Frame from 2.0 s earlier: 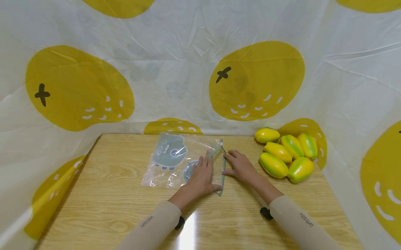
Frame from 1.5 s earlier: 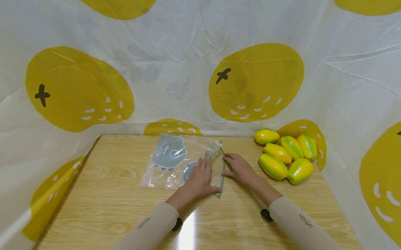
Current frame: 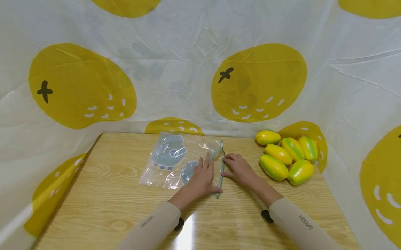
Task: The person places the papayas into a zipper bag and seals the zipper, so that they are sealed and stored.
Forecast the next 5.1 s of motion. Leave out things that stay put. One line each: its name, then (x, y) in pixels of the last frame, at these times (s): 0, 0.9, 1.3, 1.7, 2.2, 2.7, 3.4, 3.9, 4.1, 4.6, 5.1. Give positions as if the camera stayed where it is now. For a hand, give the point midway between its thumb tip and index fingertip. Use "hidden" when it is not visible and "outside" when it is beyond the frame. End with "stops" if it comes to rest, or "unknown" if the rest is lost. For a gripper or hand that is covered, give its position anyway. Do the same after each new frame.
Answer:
right hand: (226, 167) (226, 167) (226, 167) (226, 167) (225, 167) (230, 163) (267, 160) (278, 167) (278, 168) stops

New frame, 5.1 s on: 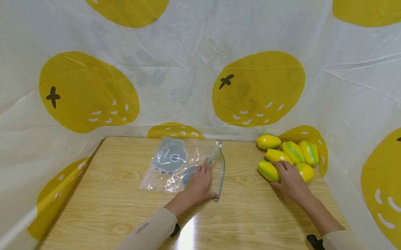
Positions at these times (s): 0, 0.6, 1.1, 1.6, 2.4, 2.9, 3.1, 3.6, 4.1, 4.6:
yellow-green papaya: (270, 172) (266, 169) (250, 165) (234, 164) (222, 164) (220, 164) (219, 164) (218, 164) (215, 162) (213, 160)
right hand: (277, 174) (273, 172) (256, 167) (241, 165) (230, 164) (230, 164) (230, 165) (230, 165) stops

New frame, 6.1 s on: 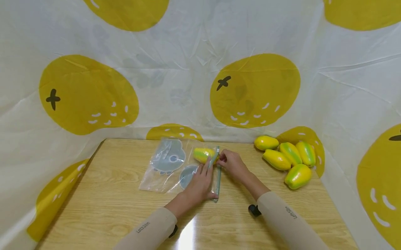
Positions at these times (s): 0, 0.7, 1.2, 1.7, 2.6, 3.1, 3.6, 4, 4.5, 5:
yellow-green papaya: (298, 176) (298, 176) (298, 176) (298, 176) (296, 179) (293, 181) (292, 183) (286, 176) (265, 164) (243, 165)
right hand: (223, 162) (248, 162) (280, 162) (301, 170) (304, 180) (299, 182) (296, 182) (291, 177) (272, 164) (250, 164)

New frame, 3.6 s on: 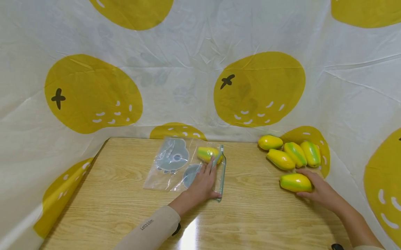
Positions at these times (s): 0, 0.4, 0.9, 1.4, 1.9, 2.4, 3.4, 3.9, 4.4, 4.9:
yellow-green papaya: (296, 183) (290, 175) (270, 164) (247, 164) (232, 168) (225, 169) (215, 171) (210, 169) (207, 168) (204, 167)
right hand: (301, 182) (296, 176) (277, 164) (254, 164) (239, 168) (231, 169) (226, 172) (223, 171) stops

